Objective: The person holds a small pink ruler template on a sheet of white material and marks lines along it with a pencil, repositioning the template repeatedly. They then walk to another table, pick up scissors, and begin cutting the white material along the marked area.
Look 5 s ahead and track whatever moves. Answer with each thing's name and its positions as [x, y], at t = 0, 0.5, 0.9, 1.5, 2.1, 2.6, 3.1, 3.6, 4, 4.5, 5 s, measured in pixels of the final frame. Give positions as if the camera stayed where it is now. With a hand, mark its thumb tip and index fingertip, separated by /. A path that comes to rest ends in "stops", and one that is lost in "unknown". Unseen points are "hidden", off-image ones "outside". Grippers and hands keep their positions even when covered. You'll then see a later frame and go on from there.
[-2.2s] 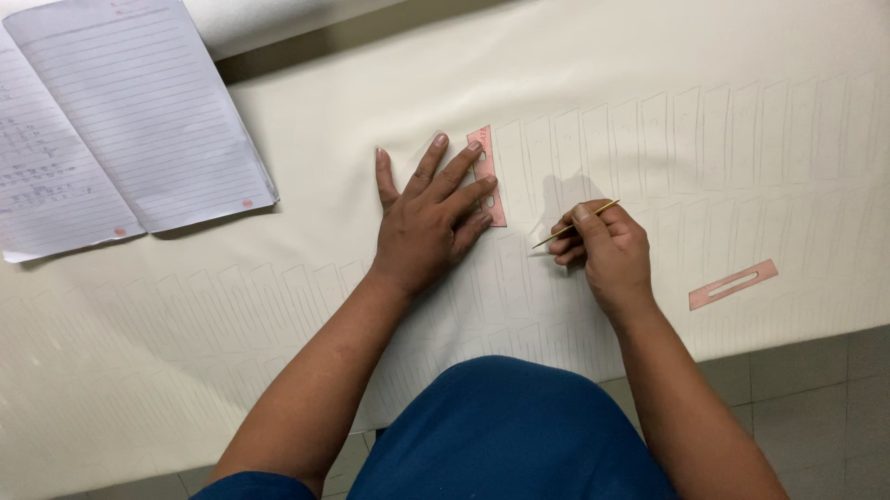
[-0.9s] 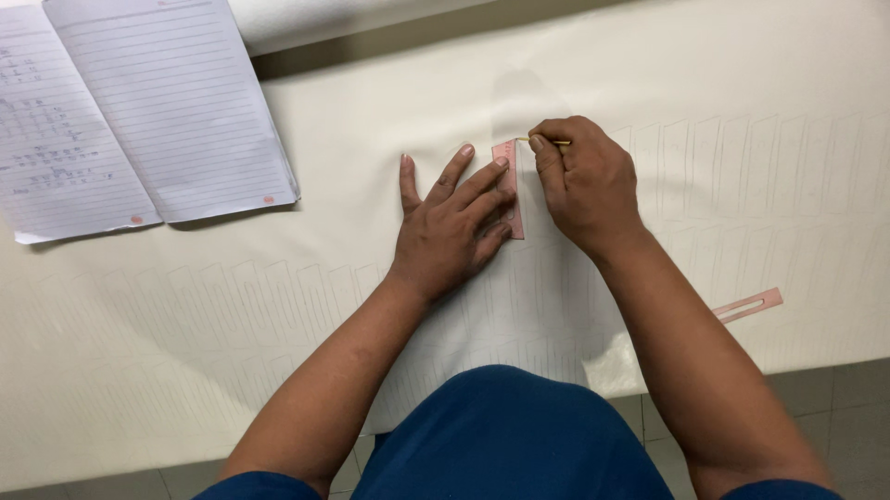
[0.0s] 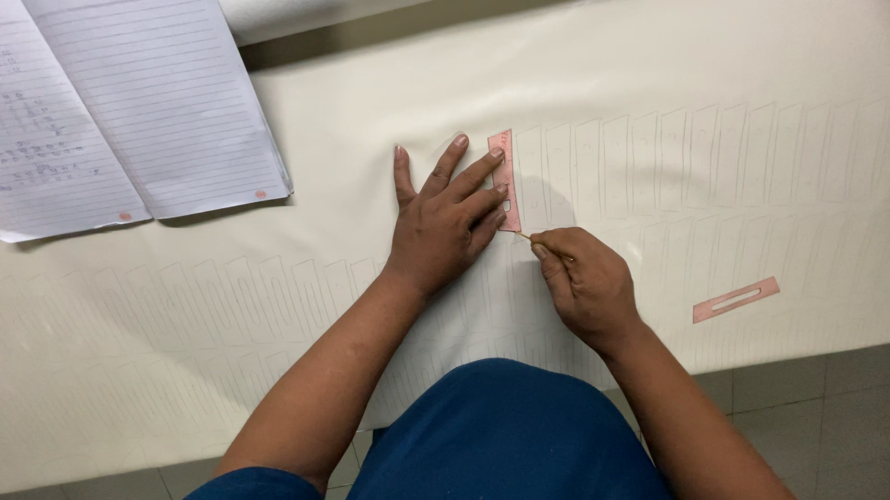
pink template with two small holes: [505, 181] [506, 181] [507, 183] [507, 182] [510, 182] [508, 182] [508, 182] [508, 182] [508, 182] [502, 176] [499, 159]
thin yellow pencil: [545, 246] [530, 246] [537, 190] [523, 155] [535, 163] [548, 184] [540, 223] [547, 202] [533, 198] [530, 192] [550, 276]
left hand: [502, 215]/[499, 203] [507, 237]/[502, 198] [515, 229]/[504, 175] [514, 234]/[503, 200] [516, 231]/[505, 198] [517, 230]/[498, 202] [512, 230]/[495, 206] [516, 232]/[496, 205] [516, 229]/[497, 208] [506, 224]/[493, 193] [503, 207]/[509, 163]
right hand: [537, 247]/[536, 243] [515, 244]/[515, 237] [528, 186]/[529, 180] [509, 149]/[512, 146] [526, 162]/[527, 159] [541, 183]/[540, 178] [532, 223]/[532, 221] [538, 205]/[537, 200] [526, 196]/[530, 192] [521, 193]/[524, 190] [551, 272]/[544, 236]

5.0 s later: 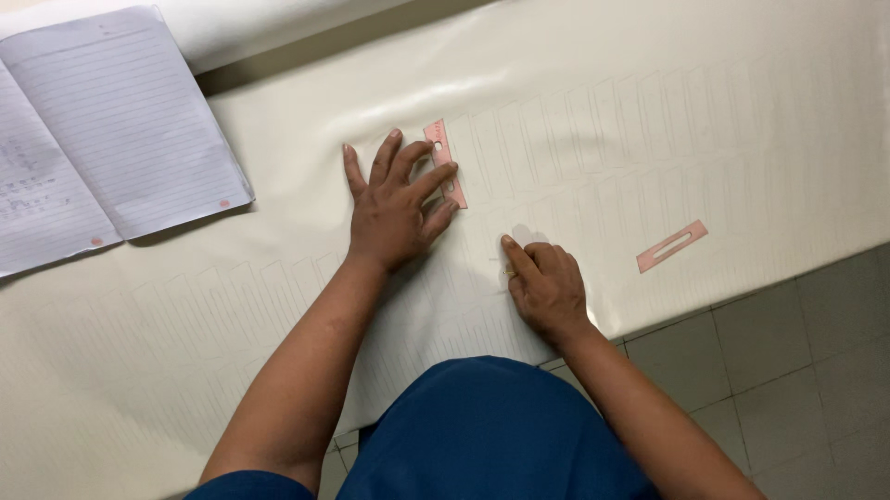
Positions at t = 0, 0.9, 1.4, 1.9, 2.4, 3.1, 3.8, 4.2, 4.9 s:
pink template with two small holes: [446, 164] [444, 164] [398, 181] [430, 180] [433, 177] [433, 178] [436, 181] [439, 182] [443, 185]
thin yellow pencil: [512, 264] [538, 207] [504, 226] [478, 239] [479, 240] [479, 241] [485, 241] [492, 146] [440, 134]
left hand: [457, 207]/[456, 166] [455, 203]/[454, 162] [411, 224]/[406, 188] [436, 226]/[427, 179] [441, 223]/[429, 177] [443, 225]/[431, 178] [445, 226]/[434, 181] [448, 227]/[437, 180] [454, 223]/[442, 172]
right hand: [512, 262]/[498, 226] [530, 193]/[540, 162] [501, 216]/[505, 189] [475, 237]/[472, 210] [476, 238]/[474, 213] [478, 237]/[474, 212] [484, 238]/[481, 213] [483, 144]/[480, 141] [423, 125]/[428, 124]

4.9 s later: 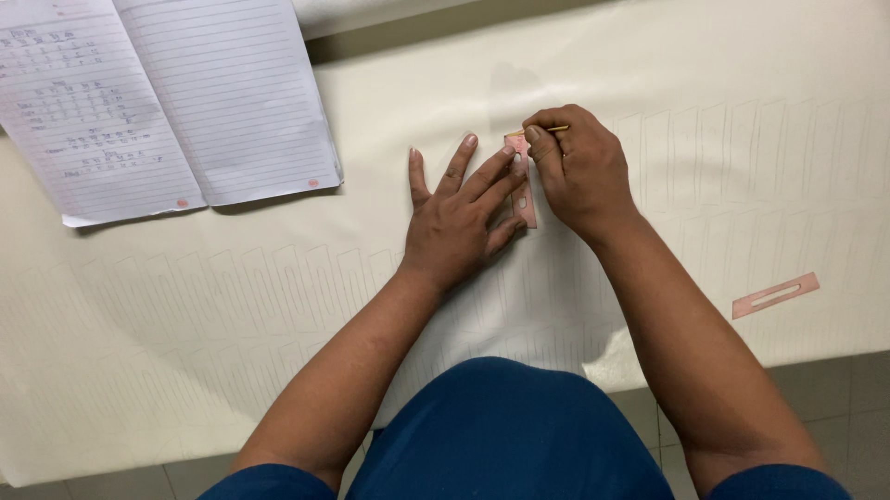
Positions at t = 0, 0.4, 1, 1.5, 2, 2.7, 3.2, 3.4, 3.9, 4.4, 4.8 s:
thin yellow pencil: [538, 131] [555, 129] [564, 240] [544, 243] [538, 196] [539, 150] [550, 159] [551, 168] [558, 210] [559, 208] [550, 199]
left hand: [526, 223]/[523, 167] [524, 223]/[522, 171] [522, 225]/[518, 189] [495, 228]/[516, 189] [533, 223]/[517, 161] [532, 230]/[519, 191] stops
right hand: [523, 118]/[527, 117] [543, 116]/[546, 116] [559, 243]/[558, 240] [536, 244]/[534, 236] [530, 194]/[531, 188] [525, 146]/[528, 142] [544, 157]/[544, 155] [544, 164]/[545, 162] [553, 207]/[553, 204] [553, 206]/[554, 201] [544, 198]/[544, 194]

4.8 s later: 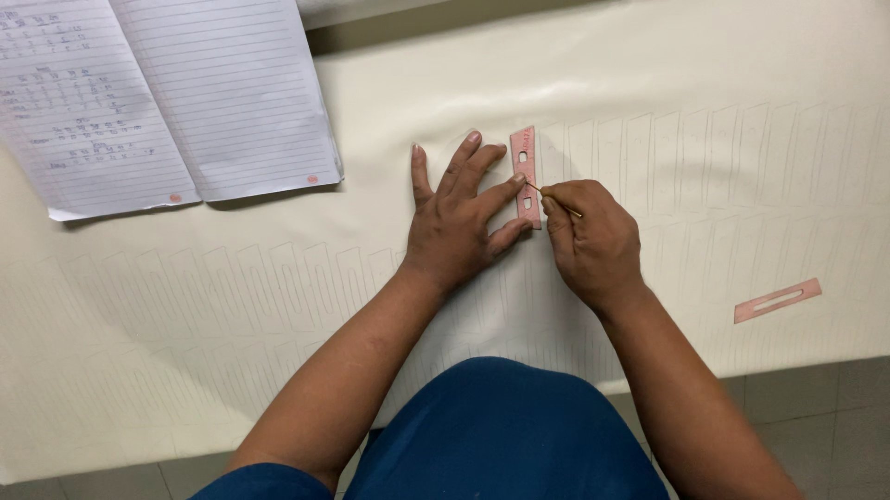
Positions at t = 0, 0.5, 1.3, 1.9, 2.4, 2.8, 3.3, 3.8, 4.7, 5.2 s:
pink template with two small holes: [526, 178] [525, 177] [494, 180] [494, 179] [495, 180] [495, 180] [497, 180] stops
thin yellow pencil: [553, 199] [547, 203] [609, 220] [606, 221] [605, 221] [604, 221] [561, 142] [522, 125] [547, 241] [524, 245]
left hand: [530, 229]/[518, 187] [529, 225]/[515, 182] [498, 232]/[488, 188] [498, 229]/[490, 175] [497, 227]/[490, 175] [497, 227]/[490, 175] [500, 227]/[492, 173] [502, 225]/[497, 178] [501, 225]/[501, 199] [478, 235]/[499, 200]
right hand: [547, 198]/[548, 193] [538, 201]/[539, 196] [596, 224]/[578, 220] [591, 225]/[575, 218] [590, 225]/[575, 218] [588, 227]/[575, 219] [566, 142]/[551, 138] [517, 115]/[512, 117] [542, 241]/[540, 238] [517, 247]/[515, 241]

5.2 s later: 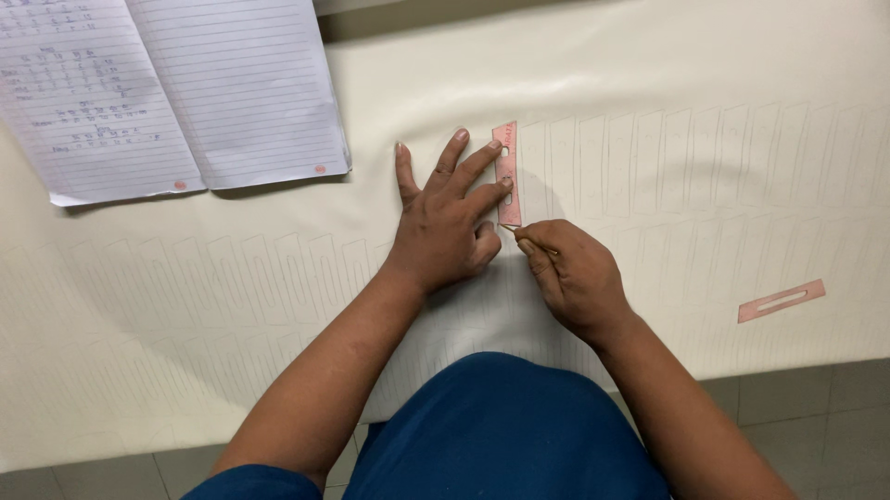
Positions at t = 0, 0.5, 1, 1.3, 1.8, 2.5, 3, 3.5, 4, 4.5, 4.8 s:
thin yellow pencil: [530, 240] [523, 191] [527, 171] [525, 139] [536, 155] [544, 203] [539, 207] [539, 193] [530, 195] [585, 283] [582, 281]
left hand: [482, 230]/[504, 195] [520, 218]/[504, 158] [516, 220]/[507, 193] [520, 224]/[505, 197] [518, 225]/[505, 194] [516, 226]/[496, 204] [516, 223]/[498, 201] [516, 224]/[496, 204] [516, 219]/[497, 197] [505, 220]/[502, 181] [504, 217]/[505, 178]
right hand: [523, 242]/[520, 237] [515, 190]/[513, 184] [520, 167]/[523, 166] [514, 136]/[517, 133] [528, 150]/[533, 149] [539, 199]/[538, 198] [531, 206]/[534, 205] [531, 194]/[532, 192] [518, 194]/[522, 188] [580, 287]/[580, 264] [587, 287]/[586, 265]

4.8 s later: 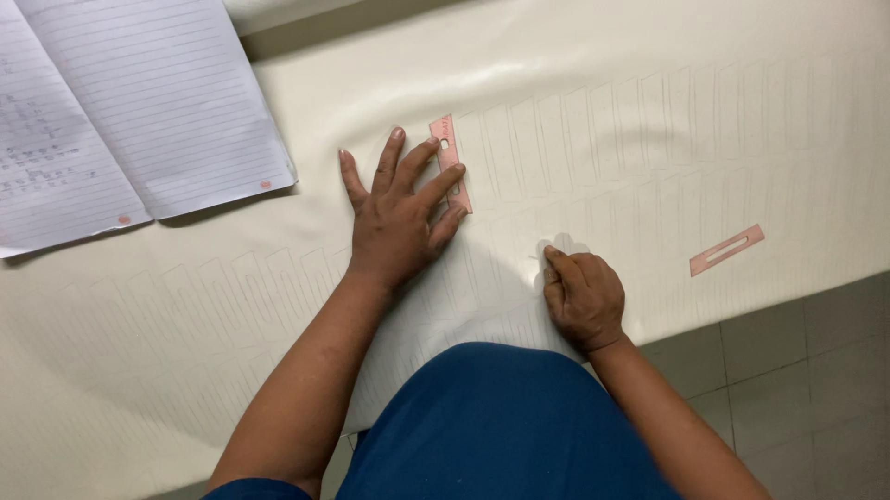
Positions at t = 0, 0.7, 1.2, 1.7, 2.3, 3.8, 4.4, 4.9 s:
pink template with two small holes: [451, 164] [449, 166] [446, 166] [446, 167] [444, 167] [414, 166] [418, 170] [434, 168]
thin yellow pencil: [548, 264] [548, 262] [546, 264] [547, 264] [546, 263] [522, 262] [563, 229] [551, 221]
left hand: [462, 213]/[458, 175] [458, 213]/[455, 181] [456, 212]/[451, 180] [457, 215]/[452, 183] [455, 214]/[450, 182] [420, 208]/[418, 180] [428, 212]/[422, 184] [443, 211]/[438, 182]
right hand: [554, 269]/[549, 248] [551, 268]/[549, 251] [550, 268]/[548, 252] [550, 269]/[549, 257] [551, 269]/[550, 256] [523, 268]/[526, 255] [568, 231]/[575, 204] [553, 220]/[563, 192]

